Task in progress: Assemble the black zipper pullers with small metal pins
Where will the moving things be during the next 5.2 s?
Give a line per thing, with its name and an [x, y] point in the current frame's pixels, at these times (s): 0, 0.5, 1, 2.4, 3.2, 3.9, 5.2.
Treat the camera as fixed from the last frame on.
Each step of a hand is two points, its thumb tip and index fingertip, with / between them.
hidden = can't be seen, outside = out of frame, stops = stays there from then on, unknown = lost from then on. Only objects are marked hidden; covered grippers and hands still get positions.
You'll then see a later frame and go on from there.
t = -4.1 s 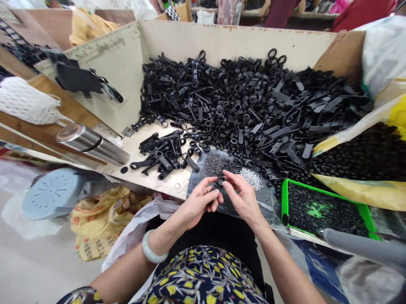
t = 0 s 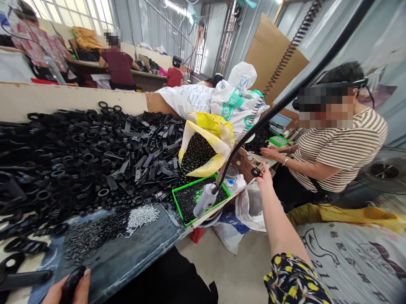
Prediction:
black plastic ring-ended puller: hidden [74, 280] [62, 286] [39, 295] [47, 298] [47, 300] [77, 294]

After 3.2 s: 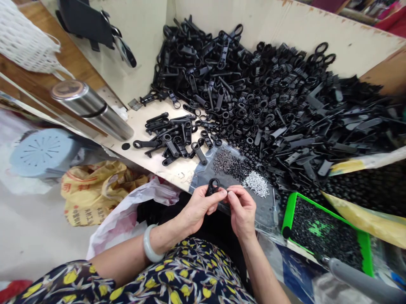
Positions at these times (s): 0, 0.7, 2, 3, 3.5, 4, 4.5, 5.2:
black plastic ring-ended puller: [213, 187] [211, 187] [215, 196] [213, 198] [214, 197] [213, 197] [212, 198] [217, 185]
left hand: [229, 191]/[225, 195] [228, 191]/[221, 195] [221, 203]/[223, 191] [213, 211]/[218, 200] [214, 211]/[219, 198] [215, 214]/[218, 197] [215, 217]/[218, 199] [228, 189]/[223, 187]
right hand: [229, 193]/[228, 194] [228, 200]/[225, 191] [222, 205]/[220, 201] [219, 204]/[216, 202] [218, 201]/[218, 206] [219, 200]/[219, 207] [219, 215]/[212, 211] [278, 170]/[273, 165]

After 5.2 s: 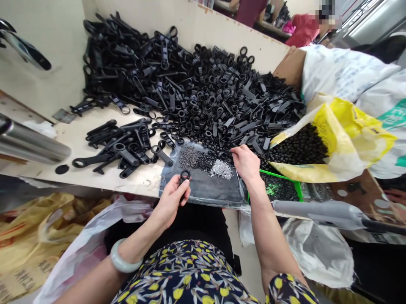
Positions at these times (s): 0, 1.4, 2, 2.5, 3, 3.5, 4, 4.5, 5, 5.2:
black plastic ring-ended puller: [183, 179] [193, 177] [194, 179] [193, 181] [185, 186] [179, 187] [191, 183] stops
left hand: [193, 180]/[190, 180] [200, 177]/[197, 172] [199, 177]/[201, 177] [198, 179]/[202, 175] [189, 186]/[195, 181] [183, 188]/[189, 185] [195, 185]/[198, 183] [194, 187]/[196, 185] [196, 186]/[200, 185] [194, 185]/[196, 185]
right hand: [235, 152]/[231, 150] [204, 195]/[201, 184] [201, 194]/[198, 183] [192, 197]/[192, 188] [188, 199]/[184, 192] [182, 201]/[180, 188] [192, 195]/[185, 195] [188, 196]/[185, 188] [191, 197]/[187, 193] [189, 198]/[184, 200]

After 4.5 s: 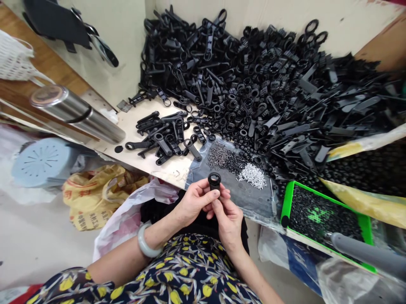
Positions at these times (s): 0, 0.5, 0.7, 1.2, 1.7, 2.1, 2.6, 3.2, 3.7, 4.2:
black plastic ring-ended puller: [214, 185] [219, 186] [217, 185] [215, 186] [223, 188] [223, 192] [220, 197] [220, 199] [219, 189] [209, 184]
left hand: [221, 192]/[223, 189] [223, 191]/[227, 190] [221, 190]/[223, 189] [219, 188]/[222, 188] [229, 192]/[229, 194] [226, 206]/[233, 197] [224, 210]/[229, 204] [226, 214]/[232, 205] [221, 196]/[228, 185] [214, 187]/[216, 174]
right hand: [213, 199]/[210, 188] [216, 200]/[212, 194] [214, 201]/[208, 200] [215, 206]/[211, 196] [222, 194]/[222, 178] [220, 199]/[216, 185] [217, 203]/[212, 190] [218, 204]/[213, 191] [227, 193]/[219, 180] [209, 199]/[217, 182]

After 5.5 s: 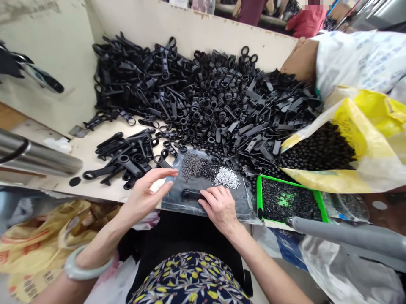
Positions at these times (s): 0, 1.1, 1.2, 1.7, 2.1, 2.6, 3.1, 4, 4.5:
black plastic ring-ended puller: [193, 195] [197, 191] [197, 191] [197, 191] [197, 191] [197, 191] hidden hidden [205, 196]
grey electric screwdriver: [352, 236] [352, 236] [352, 236] [352, 236] [352, 236] [352, 236] [352, 236] [335, 233] [242, 196]
left hand: [174, 182]/[177, 173] [213, 157]/[216, 159] [211, 158]/[216, 159] [204, 195]/[205, 192] [205, 197]/[207, 190] [206, 194]/[208, 192] [207, 195]/[209, 191] [208, 195]/[211, 193] [209, 195]/[210, 195]
right hand: [202, 198]/[202, 191] [226, 192]/[223, 191] [224, 190]/[221, 190] [220, 186]/[217, 183] [214, 185]/[211, 184] [216, 189]/[215, 188] [213, 196]/[209, 192] [319, 221]/[335, 201] [227, 186]/[233, 183]

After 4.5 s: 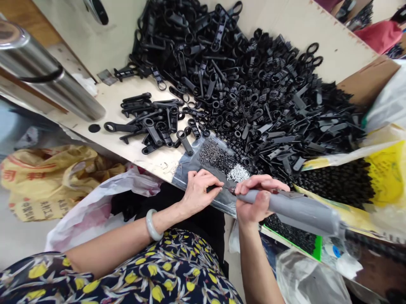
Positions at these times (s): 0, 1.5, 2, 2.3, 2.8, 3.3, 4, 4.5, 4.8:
black plastic ring-ended puller: [213, 187] [212, 186] [155, 188] hidden hidden hidden hidden hidden hidden
grey electric screwdriver: [292, 208] hidden hidden hidden [339, 259] stops
left hand: [221, 187]/[223, 188] [219, 188]/[221, 186] [168, 192]/[170, 188] [131, 190]/[133, 179] [191, 154]/[196, 155] [203, 165]/[199, 167] [205, 175]/[205, 182] [206, 170]/[205, 173] [215, 183]/[213, 190]

